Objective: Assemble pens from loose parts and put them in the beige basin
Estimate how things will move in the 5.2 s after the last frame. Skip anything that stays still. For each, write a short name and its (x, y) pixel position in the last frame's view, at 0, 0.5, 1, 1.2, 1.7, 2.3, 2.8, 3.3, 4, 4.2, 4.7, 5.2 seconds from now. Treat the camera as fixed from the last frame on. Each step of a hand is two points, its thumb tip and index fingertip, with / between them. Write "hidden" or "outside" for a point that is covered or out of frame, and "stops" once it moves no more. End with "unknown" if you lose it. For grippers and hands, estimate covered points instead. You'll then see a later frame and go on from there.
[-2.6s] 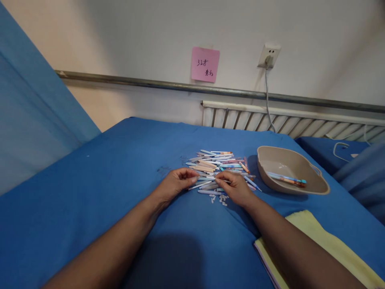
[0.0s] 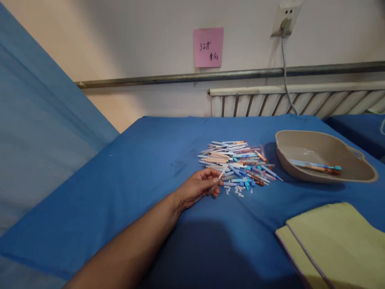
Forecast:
translucent grey pen barrel: (215, 184) (214, 180) (213, 180) (214, 181) (212, 179) (212, 179) (211, 179) (204, 172) (208, 177) (213, 176) (217, 182) (217, 185)
white pen refill: (222, 173) (220, 170) (219, 169) (219, 169) (218, 167) (219, 166) (218, 167) (209, 158) (216, 166) (220, 171) (226, 179) (228, 184)
translucent pink pen top: hidden hidden hidden hidden hidden hidden hidden hidden (254, 165) (241, 166) (239, 174) (235, 183)
left hand: (220, 180)/(222, 177) (218, 177)/(220, 174) (217, 176)/(218, 173) (217, 176)/(218, 173) (217, 174)/(218, 170) (218, 174)/(218, 171) (216, 174)/(217, 171) (209, 167)/(209, 162) (215, 173)/(216, 170) (219, 177)/(219, 175) (222, 184)/(225, 184) (224, 187)/(225, 185)

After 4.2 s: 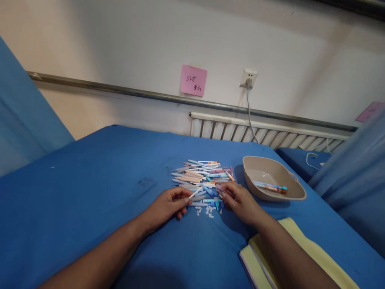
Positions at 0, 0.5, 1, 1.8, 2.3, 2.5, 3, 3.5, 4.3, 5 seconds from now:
translucent grey pen barrel: (187, 200) (190, 206) (190, 209) (191, 208) (191, 202) (192, 202) (198, 202) (202, 200) (215, 183) (259, 180)
white pen refill: (194, 193) (200, 202) (201, 208) hidden hidden hidden hidden hidden hidden hidden
translucent pink pen top: (215, 189) (213, 198) (208, 207) (206, 208) (206, 204) (207, 203) (211, 202) (217, 201) (226, 185) (271, 184)
left hand: (193, 201)/(193, 198) (195, 209)/(199, 208) (197, 212)/(198, 209) (197, 213)/(199, 206) (196, 204)/(194, 198) (197, 204)/(193, 203) (196, 201)/(194, 199) (197, 201)/(195, 201) (199, 206)/(199, 194) (198, 205)/(198, 200)
right hand: (222, 194)/(219, 193) (216, 202)/(208, 196) (210, 211)/(205, 207) (209, 212)/(203, 212) (211, 207)/(204, 205) (211, 207)/(204, 203) (212, 206)/(205, 203) (211, 206)/(208, 193) (228, 189)/(222, 184) (265, 174)/(261, 172)

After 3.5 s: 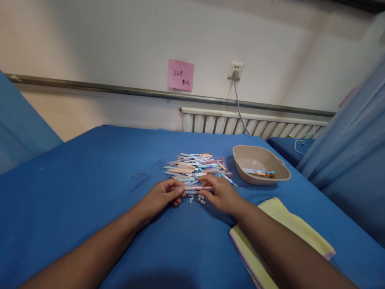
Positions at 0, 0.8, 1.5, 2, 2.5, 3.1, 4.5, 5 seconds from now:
translucent grey pen barrel: (191, 188) (203, 171) (248, 167) hidden hidden hidden hidden hidden
translucent pink pen top: (206, 188) (214, 172) (259, 170) hidden hidden hidden hidden hidden
white pen refill: hidden hidden hidden hidden (177, 190) (177, 190) (192, 186) (203, 177)
left hand: (186, 189)/(185, 190) (188, 193)/(189, 184) (187, 192)/(188, 189) (188, 193)/(188, 189) (172, 176)/(171, 174) (167, 179)/(168, 178) (180, 193)/(181, 192) (188, 199)/(191, 197)
right hand: (201, 192)/(197, 181) (215, 175)/(210, 172) (253, 161)/(249, 160) unknown

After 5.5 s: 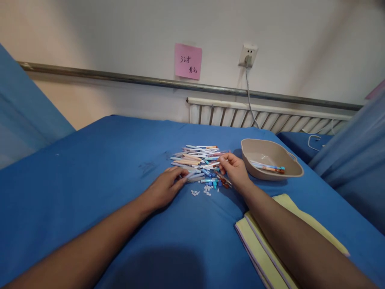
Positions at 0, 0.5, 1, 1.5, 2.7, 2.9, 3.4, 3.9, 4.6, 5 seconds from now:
white pen refill: (211, 165) (209, 168) (205, 178) (206, 173) (206, 178) (210, 177) (208, 177) (208, 178) (203, 181) (201, 182)
light blue pen barrel: (191, 174) (190, 177) (191, 191) (190, 183) (186, 180) stops
left hand: (188, 179)/(190, 178) (189, 181)/(191, 180) (195, 190)/(198, 192) (191, 187)/(191, 188) (186, 186)/(185, 189) (186, 186)/(185, 188) (191, 188)/(187, 188) (191, 188)/(188, 186) (189, 189)/(189, 190) (190, 186)/(187, 190)
right hand: (219, 158)/(220, 163) (216, 162)/(217, 166) (203, 177)/(199, 183) (214, 165)/(211, 169) (211, 175)/(214, 176) (212, 174)/(216, 175) (211, 174)/(215, 175) (210, 175)/(214, 175) (206, 178)/(209, 180) (205, 181)/(205, 181)

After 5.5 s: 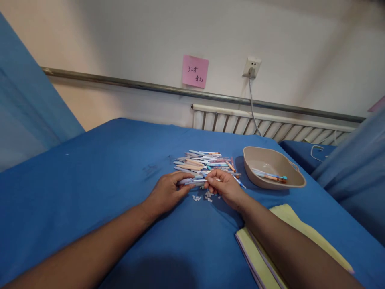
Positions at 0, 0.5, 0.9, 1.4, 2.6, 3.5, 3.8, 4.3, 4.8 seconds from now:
white pen refill: (202, 181) (206, 175) (205, 178) (205, 181) (199, 171) (200, 173) stops
light blue pen barrel: (187, 181) (183, 175) (187, 179) (192, 183) (187, 185) (187, 189) stops
left hand: (192, 186)/(194, 179) (187, 178)/(190, 175) (189, 182)/(192, 178) (191, 187)/(195, 182) (192, 179)/(196, 184) (195, 182)/(195, 186) stops
right hand: (208, 179)/(208, 180) (215, 175)/(214, 175) (214, 176)/(213, 176) (208, 178)/(208, 178) (216, 186)/(212, 186) (213, 194)/(208, 187) (212, 194)/(207, 186) (209, 194)/(206, 187) (210, 190)/(205, 186)

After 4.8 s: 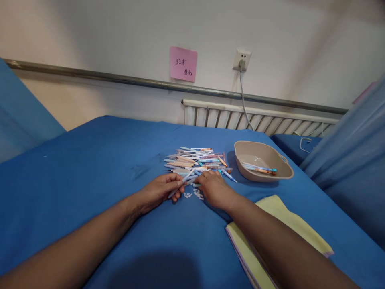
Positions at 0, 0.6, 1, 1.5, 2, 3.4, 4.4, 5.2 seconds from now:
light blue pen barrel: (177, 189) (178, 186) (186, 182) (189, 184) (189, 189) (183, 190) (185, 178) (185, 180)
teal-tipped pen top: (197, 185) (207, 165) (203, 171) (200, 179) (199, 187) (202, 185) (193, 170) (193, 173)
left hand: (185, 183)/(185, 186) (186, 183)/(184, 186) (186, 185)/(185, 187) (187, 188)/(185, 191) (189, 191)/(188, 195) (188, 196)/(190, 196) (186, 181)/(185, 185) (186, 184)/(186, 183)
right hand: (200, 187)/(196, 184) (207, 167)/(205, 163) (206, 171)/(202, 170) (206, 177)/(200, 177) (198, 191)/(194, 188) (195, 191)/(195, 179) (213, 180)/(215, 183) (216, 184)/(215, 181)

